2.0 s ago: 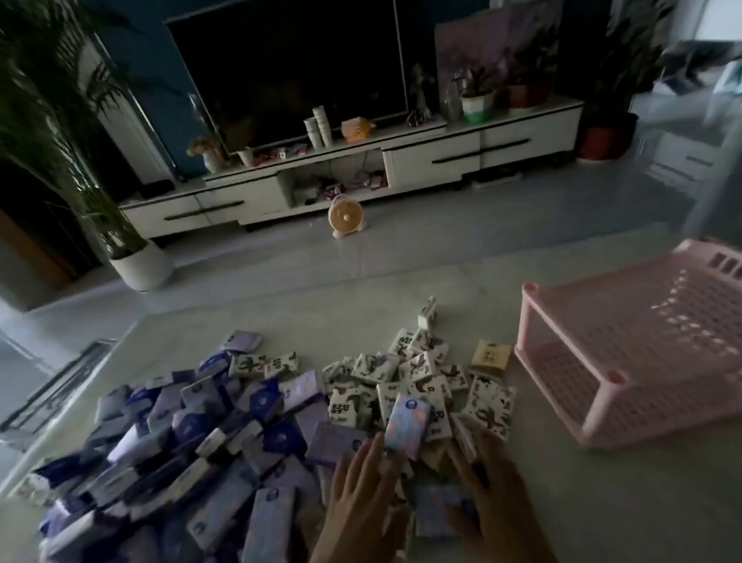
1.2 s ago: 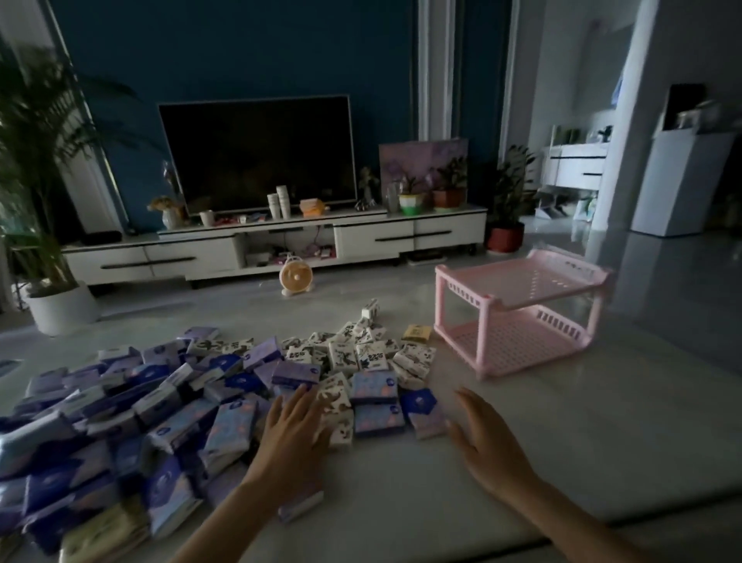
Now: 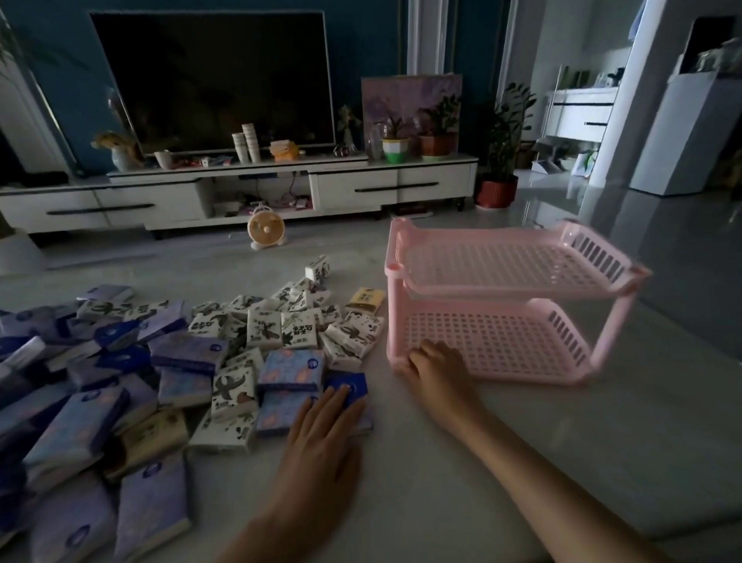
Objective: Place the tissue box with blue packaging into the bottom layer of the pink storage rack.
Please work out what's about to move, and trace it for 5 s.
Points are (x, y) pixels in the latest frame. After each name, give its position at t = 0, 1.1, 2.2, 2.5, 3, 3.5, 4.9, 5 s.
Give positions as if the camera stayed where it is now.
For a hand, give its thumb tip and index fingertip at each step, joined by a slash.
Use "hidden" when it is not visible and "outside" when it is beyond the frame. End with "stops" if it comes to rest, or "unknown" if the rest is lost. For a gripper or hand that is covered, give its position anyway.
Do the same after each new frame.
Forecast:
light blue floral tissue pack: (291, 369) (306, 367) (419, 322) (421, 319) (425, 318) (422, 326) stops
dark blue and lilac tissue pack: (349, 397) (387, 406) (466, 329) (456, 322) stops
light blue floral tissue pack: (282, 412) (282, 412) (282, 412) (282, 412) (282, 412) (282, 412) (310, 420) (327, 411)
lilac tissue pack: (188, 352) (188, 352) (188, 352) (188, 352) (188, 352) (188, 352) (210, 349) (231, 348)
left hand: (362, 428)/(363, 380) (326, 380)/(308, 332) (449, 346)/(430, 315) (451, 352)/(433, 314) (445, 343)/(428, 305) (352, 460)/(373, 452) (227, 360)/(190, 335) (251, 364)/(215, 333)
right hand: (399, 361)/(406, 368) (370, 447)/(366, 374) (472, 340)/(465, 331) (449, 351)/(451, 315) (445, 353)/(452, 311) (406, 402)/(402, 407) (320, 442)/(314, 390) (341, 433)/(337, 385)

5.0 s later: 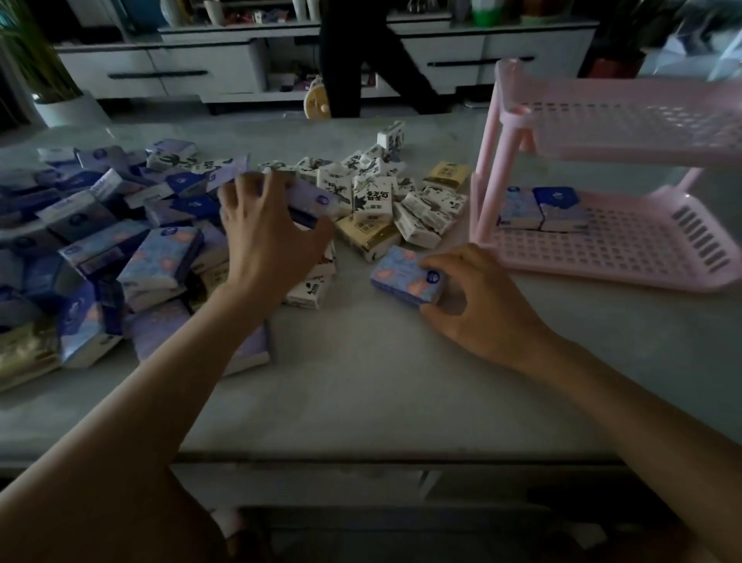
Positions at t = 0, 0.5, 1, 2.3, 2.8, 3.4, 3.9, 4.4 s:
light blue floral tissue pack: (408, 276) (579, 258) (670, 212) (661, 212) (660, 213) (675, 213) stops
lilac tissue pack: (306, 199) (518, 302) (622, 211) (595, 211) (595, 214) (601, 210) stops
light blue floral tissue pack: (160, 258) (160, 258) (160, 258) (160, 258) (160, 258) (160, 258) (179, 248) (211, 266)
left hand: (328, 216)/(290, 177) (523, 340)/(518, 275) (651, 224)/(617, 204) (583, 240)/(581, 200) (589, 246)/(584, 209) (372, 281)/(404, 273) (188, 265)/(181, 224) (233, 292)/(209, 220)
right hand: (419, 302)/(418, 253) (590, 295)/(596, 249) (634, 261)/(665, 238) (588, 245)/(601, 220) (590, 250)/(611, 212) (394, 290)/(375, 271) (250, 386)/(234, 295) (220, 387)/(224, 326)

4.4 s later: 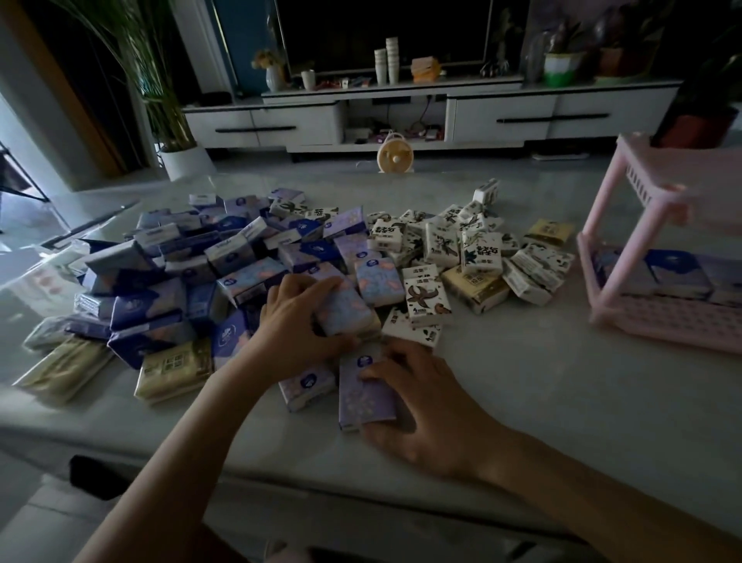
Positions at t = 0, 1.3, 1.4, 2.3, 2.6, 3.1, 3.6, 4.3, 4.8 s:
light blue floral tissue pack: (344, 309) (695, 304) (666, 300) (645, 294) (650, 293) (652, 292) (646, 300) stops
lilac tissue pack: (365, 389) outside (724, 313) (710, 306) (707, 302) (715, 304) stops
lilac tissue pack: (306, 383) (306, 383) (306, 383) (306, 383) (306, 383) (306, 383) (306, 383) (306, 383) (328, 371)
left hand: (361, 334)/(342, 267) (722, 323)/(692, 266) (661, 329)/(670, 293) (696, 357)/(654, 325) (684, 365)/(680, 316) (684, 353)/(665, 326) (671, 350)/(694, 327) (415, 305)/(416, 283) (337, 358)/(333, 325)
right hand: (358, 427)/(355, 367) (738, 326)/outside (727, 326)/(724, 283) (693, 326)/(689, 293) (693, 321)/(701, 289) (696, 322)/(698, 292) (678, 333)/(660, 336) (460, 333)/(448, 294) (427, 344)/(422, 284)

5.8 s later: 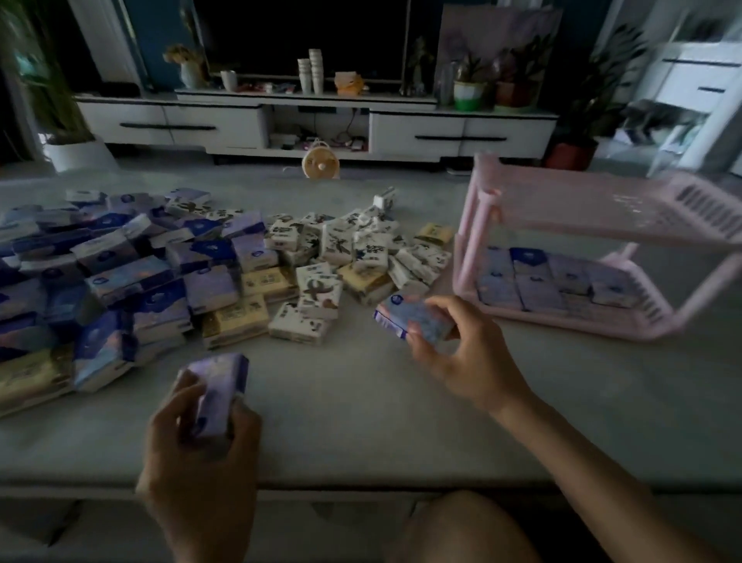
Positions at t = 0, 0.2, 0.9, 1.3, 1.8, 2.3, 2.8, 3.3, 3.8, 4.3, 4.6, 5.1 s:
lilac tissue pack: (217, 392) (502, 354) (600, 293) (605, 299) (593, 300) (598, 304) (587, 300) stops
light blue floral tissue pack: (412, 318) (522, 326) (623, 308) (637, 305) (626, 304) (628, 298) (634, 304) (641, 310) stops
lilac tissue pack: (211, 288) (211, 288) (211, 288) (211, 288) (211, 288) (211, 288) (211, 288) (211, 288) (211, 288) (211, 288) (231, 288) (345, 310)
left hand: (245, 388)/(206, 369) (514, 379)/(499, 338) (612, 301)/(599, 280) (629, 308)/(606, 282) (609, 318)/(575, 303) (594, 313)/(587, 296) (559, 312)/(522, 301) (569, 294)/(549, 294) (365, 326)/(384, 313) (246, 305)/(214, 244) (246, 302)/(233, 261) (352, 341)/(338, 266)
right hand: (406, 328)/(417, 304) (509, 326)/(521, 308) (626, 313)/(633, 305) (636, 315)/(628, 300) (623, 318)/(617, 298) (636, 309)/(636, 285) (568, 279)/(591, 262) (572, 284)/(593, 266) (460, 306)/(455, 273) (374, 314)/(362, 273) (357, 310)/(343, 275) (345, 314)/(348, 288)

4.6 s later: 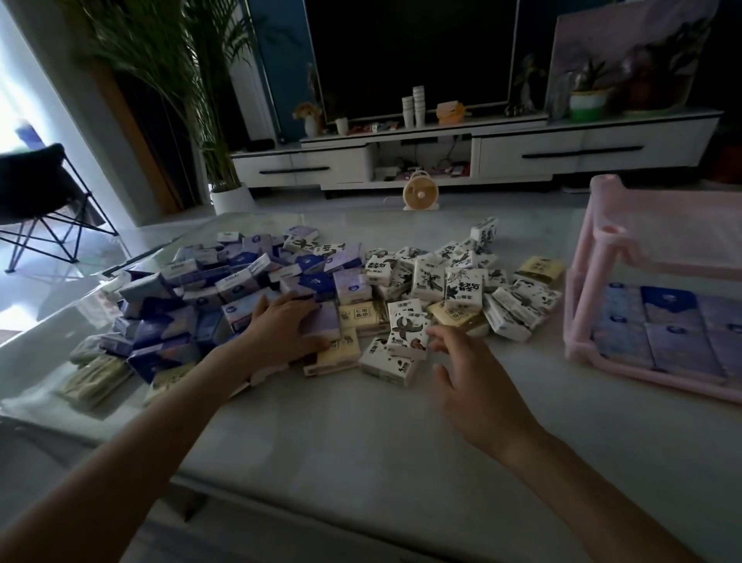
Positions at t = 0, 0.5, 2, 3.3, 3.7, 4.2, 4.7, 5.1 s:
lilac tissue pack: (319, 320) (419, 355) outside (669, 302) (679, 298) stops
light blue floral tissue pack: (246, 306) (246, 306) (631, 300) (622, 290) stops
dark blue and light blue tissue pack: (232, 366) (232, 366) (232, 366) (232, 366) (232, 366) (232, 366) (232, 366) (256, 380)
left hand: (331, 335)/(322, 296) (424, 389)/(415, 308) (668, 318)/(625, 293) (637, 327)/(643, 283) (677, 333)/(669, 307) (486, 403)/(510, 392) (303, 330)/(291, 300) (297, 359)/(267, 319)
right hand: (434, 353)/(420, 316) (419, 359)/(423, 332) outside (720, 307)/(695, 290) (722, 308)/(694, 291) (535, 374)/(522, 380) (468, 362)/(450, 367) (418, 374)/(402, 379)

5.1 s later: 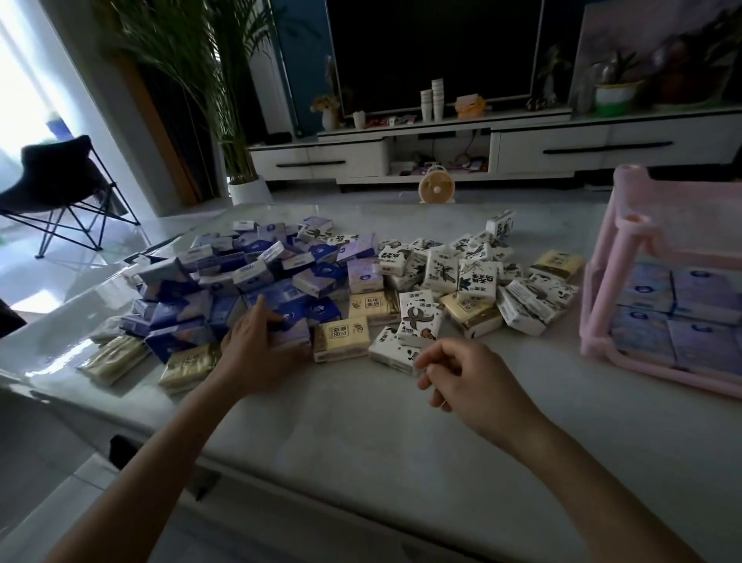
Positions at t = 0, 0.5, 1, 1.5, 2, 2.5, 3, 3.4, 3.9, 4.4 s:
dark blue and lilac tissue pack: (286, 330) (326, 372) (458, 404) (484, 421) outside outside outside outside outside outside
dark blue and light blue tissue pack: (264, 367) (301, 387) (350, 413) (400, 418) (691, 372) outside outside stops
left hand: (307, 345)/(279, 305) (342, 391)/(327, 338) (391, 470)/(361, 349) (402, 449)/(395, 372) (715, 426)/(677, 359) outside outside/(726, 261) (728, 317)/(687, 282) (706, 317)/(690, 267) (669, 306)/(663, 266)
right hand: (428, 362)/(411, 366) (404, 380)/(401, 385) (449, 380)/(454, 344) (454, 444)/(460, 363) outside outside outside outside outside outside

